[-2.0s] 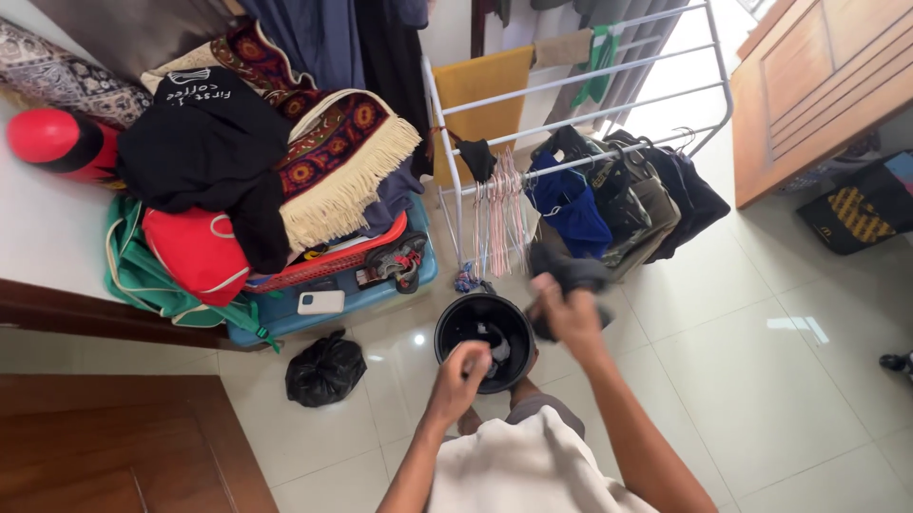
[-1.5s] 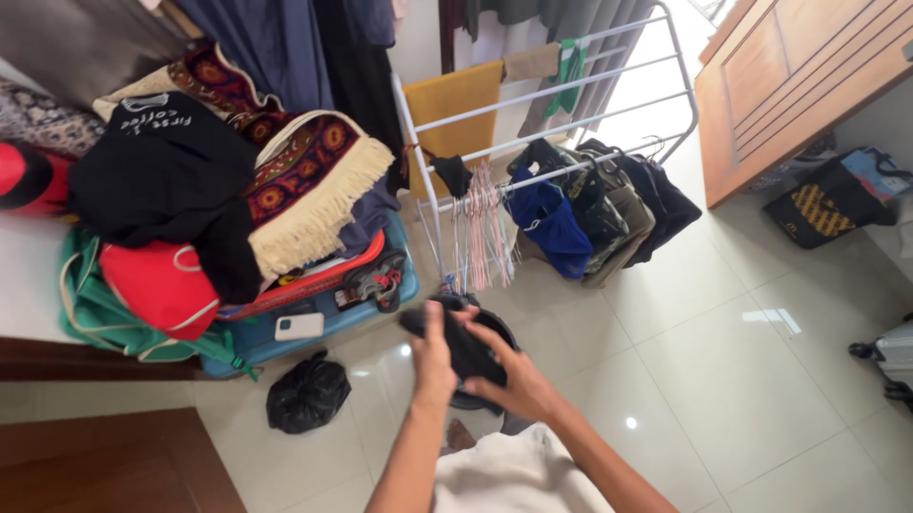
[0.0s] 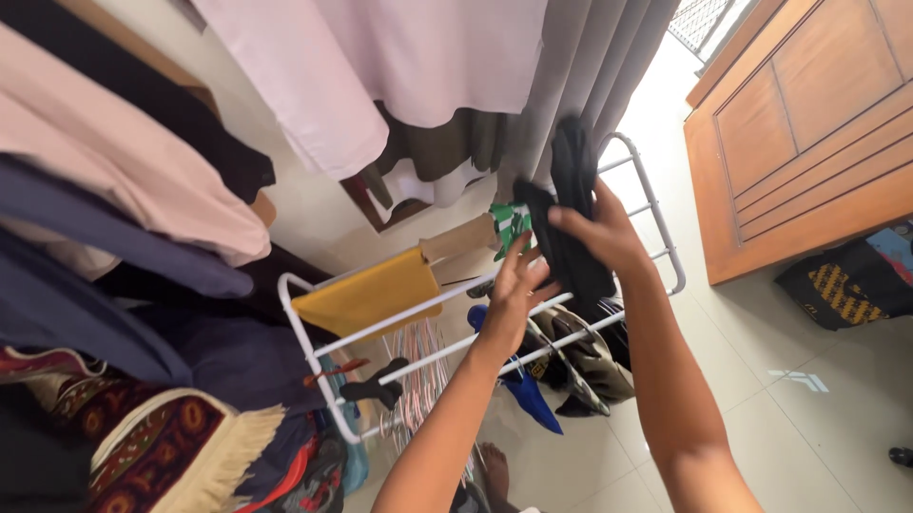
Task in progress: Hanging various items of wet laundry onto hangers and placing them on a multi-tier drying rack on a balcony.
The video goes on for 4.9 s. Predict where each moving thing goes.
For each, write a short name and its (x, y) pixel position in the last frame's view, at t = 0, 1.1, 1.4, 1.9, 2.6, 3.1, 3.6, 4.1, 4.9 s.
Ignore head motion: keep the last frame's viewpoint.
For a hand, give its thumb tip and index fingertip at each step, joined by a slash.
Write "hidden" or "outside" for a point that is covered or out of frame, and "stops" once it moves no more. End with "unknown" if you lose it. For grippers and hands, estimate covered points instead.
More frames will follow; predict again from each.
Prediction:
black socks: (573, 228) (561, 186) (567, 190) stops
navy garment: hidden hidden hidden hidden hidden (450, 488) outside outside outside
left hand: (538, 274)/(533, 242) (465, 389)/(474, 380) (464, 381)/(472, 371) (409, 467)/(415, 453) outside outside outside outside outside
right hand: (553, 217)/(563, 177) (542, 218)/(551, 208) (544, 223)/(548, 210) (464, 445)/(457, 441) outside (438, 506)/(429, 480) outside outside outside

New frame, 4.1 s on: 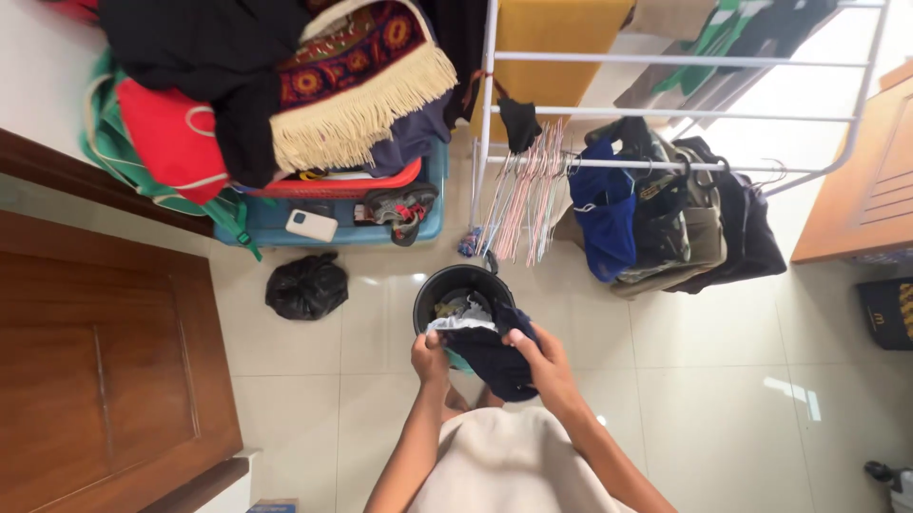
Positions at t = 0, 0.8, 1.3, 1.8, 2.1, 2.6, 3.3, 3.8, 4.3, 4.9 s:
navy garment: (494, 356) (513, 337) (480, 319) (446, 344) (443, 321) (479, 344) (474, 287) (503, 275) (473, 284) (400, 289)
thin wire hanger: hidden hidden hidden hidden hidden hidden (561, 211) (568, 220) (479, 299) (430, 373)
left hand: (433, 332)/(435, 335) (490, 314)/(517, 318) (471, 325)/(485, 299) (436, 342)/(425, 314) (375, 322)/(374, 301) (419, 350)/(425, 338) (471, 310)/(464, 298) (471, 298)/(471, 277) (438, 267)/(415, 256) (413, 307)/(391, 276)
right hand: (515, 335)/(510, 341) (548, 418)/(540, 401) (537, 341)/(533, 311) (452, 354)/(445, 335) (517, 339)/(510, 313) (516, 345)/(497, 312) (562, 210)/(558, 205) (565, 188)/(570, 191) (538, 335)/(516, 316) (419, 338)/(413, 333)

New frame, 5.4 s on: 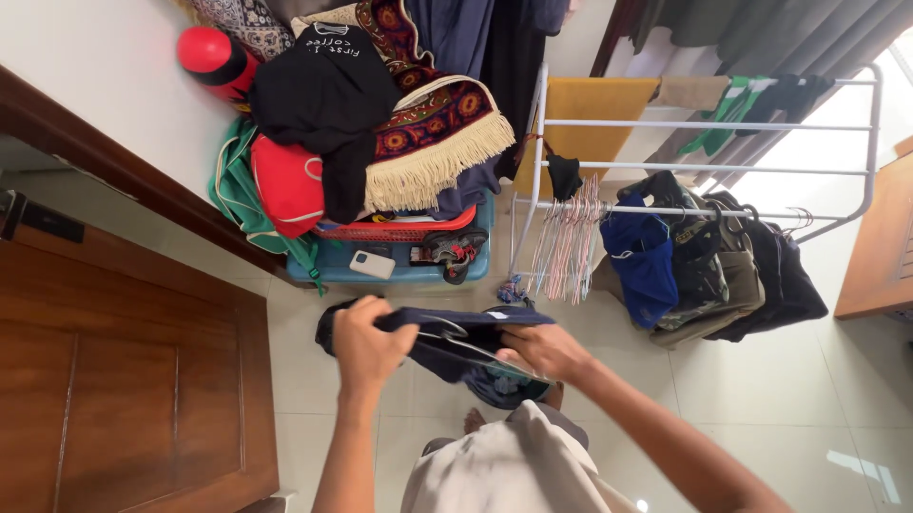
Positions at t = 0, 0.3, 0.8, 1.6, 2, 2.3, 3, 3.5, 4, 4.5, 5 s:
navy garment: (442, 339) (440, 342) (512, 328) (646, 322) (622, 270) (614, 239) stops
thin wire hanger: (478, 352) (458, 331) (529, 307) (670, 296) (641, 242) hidden hidden hidden hidden hidden hidden
yellow patterned small garment: (489, 350) (489, 350) (489, 350) (489, 350) (489, 350) (489, 350) (485, 348) (507, 321) (551, 299) (578, 301) (634, 293)
teal small garment: hidden hidden hidden (496, 370) (496, 370) (496, 370) (496, 370) (505, 353) (503, 340) (548, 312) (598, 315)
left hand: (407, 324)/(392, 318) (380, 313)/(369, 314) (487, 303)/(475, 298) (603, 314)/(594, 296) (530, 302)/(528, 294) (489, 341)/(487, 334) (489, 361)/(492, 358) (505, 349)/(491, 349) (510, 327)/(503, 324) (570, 322)/(561, 282) (620, 321)/(623, 263)
right hand: (498, 355)/(507, 345) (529, 401)/(546, 375) (573, 357)/(577, 333) (675, 302)/(681, 313) (638, 250)/(647, 254) (585, 310)/(593, 306) (495, 366)/(484, 344) (508, 359)/(513, 338) (563, 305)/(570, 304) (584, 317)/(585, 288) (628, 313)/(633, 281)

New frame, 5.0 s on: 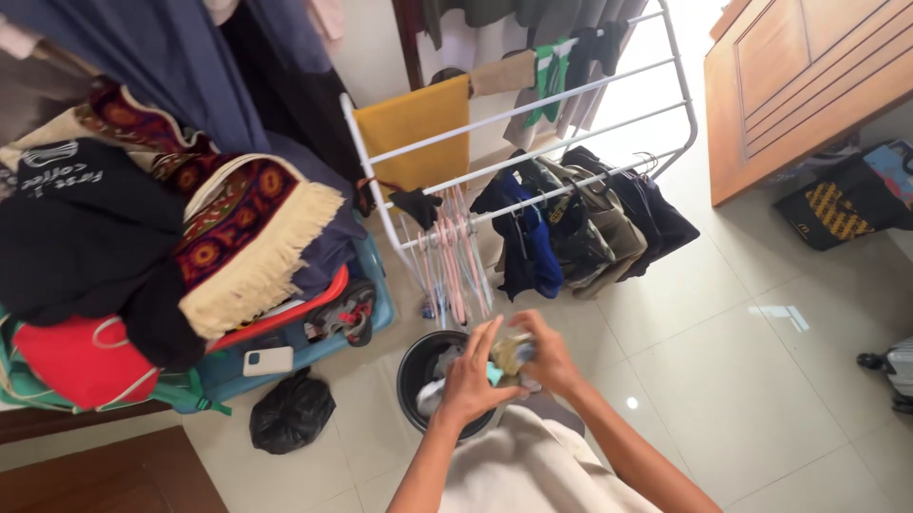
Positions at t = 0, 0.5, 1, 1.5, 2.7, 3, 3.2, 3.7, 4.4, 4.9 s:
yellow patterned small garment: (514, 353) (524, 278) (507, 270) (506, 224) (495, 243) stops
teal small garment: (494, 373) (499, 301) (518, 291) (514, 246) (545, 236) (538, 247) (548, 262) (543, 259) (528, 246) (531, 222)
left hand: (513, 380)/(494, 318) (510, 289)/(504, 276) (517, 252)/(514, 260) (519, 201)/(511, 204) (515, 239)/(518, 226) (525, 258)/(519, 219) (553, 260)/(542, 209) (555, 265)/(543, 249) (537, 230)/(537, 240) (563, 199)/(549, 207)
right hand: (523, 356)/(515, 323) (553, 268)/(538, 255) (514, 236)/(516, 216) (531, 244)/(517, 225) (578, 227)/(574, 204) (558, 237)/(556, 215) (555, 252)/(540, 229) (557, 240)/(544, 230) (531, 225)/(528, 212) (549, 229)/(542, 221)

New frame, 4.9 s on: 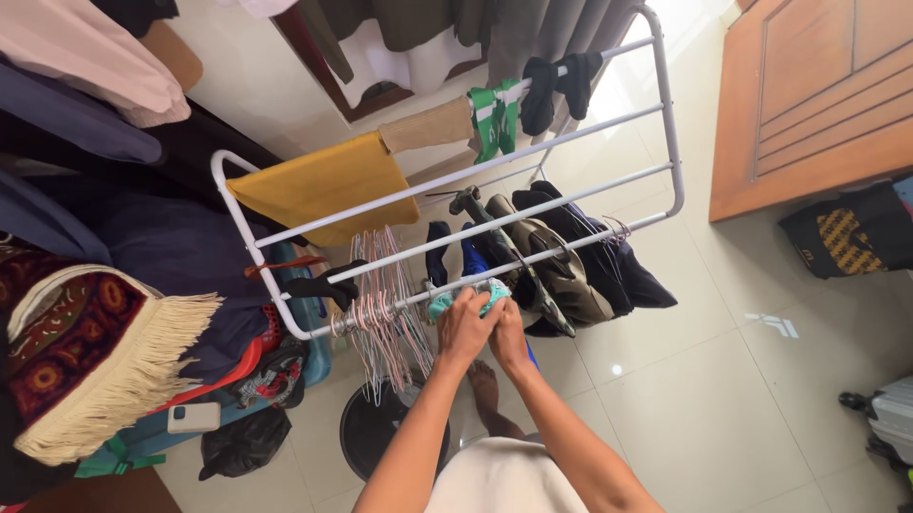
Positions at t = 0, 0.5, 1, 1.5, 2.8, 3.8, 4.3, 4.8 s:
grey small garment: hidden hidden (375, 441) (410, 427) (476, 446) (532, 299) (532, 308) (533, 280)
left hand: (501, 299)/(487, 300) (446, 407)/(461, 410) (396, 470)/(403, 465) (397, 486)/(399, 478) (472, 446)/(470, 420) (533, 289)/(532, 284) (538, 329)/(530, 304) (519, 357)/(521, 347)
right hand: (493, 311)/(485, 302) (494, 317)/(498, 301) (424, 448)/(420, 444) (426, 424)/(427, 418) (484, 439)/(476, 412) (573, 358)/(559, 321) (563, 323)/(552, 300) (548, 292)/(550, 276)

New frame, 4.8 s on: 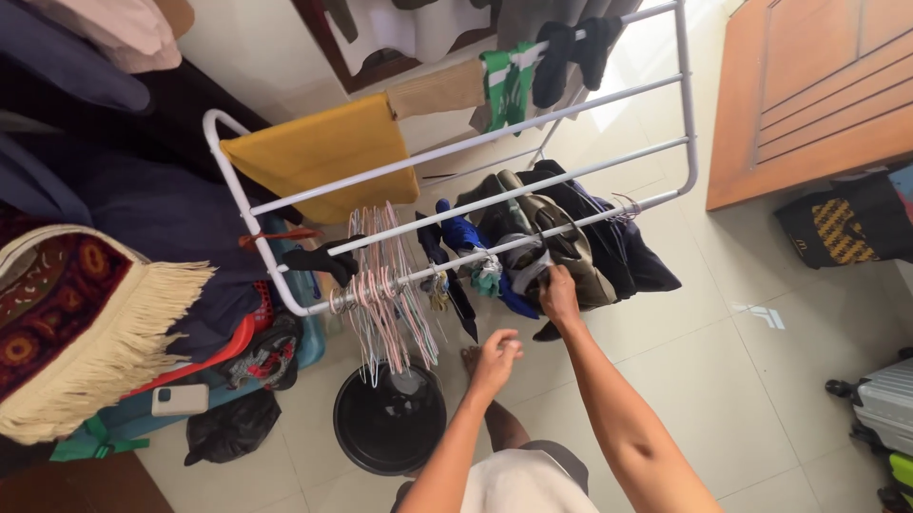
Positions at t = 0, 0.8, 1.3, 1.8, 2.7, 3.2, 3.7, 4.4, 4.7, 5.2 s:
white small garment: (407, 380) (407, 380) (407, 380) (397, 397) (395, 459) outside outside outside outside outside
left hand: (514, 344)/(516, 334) (387, 475)/(390, 465) (403, 475)/(402, 464) (397, 476)/(386, 468) outside/(317, 483) outside outside outside outside outside
right hand: (545, 278)/(547, 262) (426, 425)/(419, 416) (393, 415)/(394, 385) (407, 385)/(410, 382) (458, 398)/(463, 371) (439, 495)/(434, 487) outside outside outside outside/(442, 489)

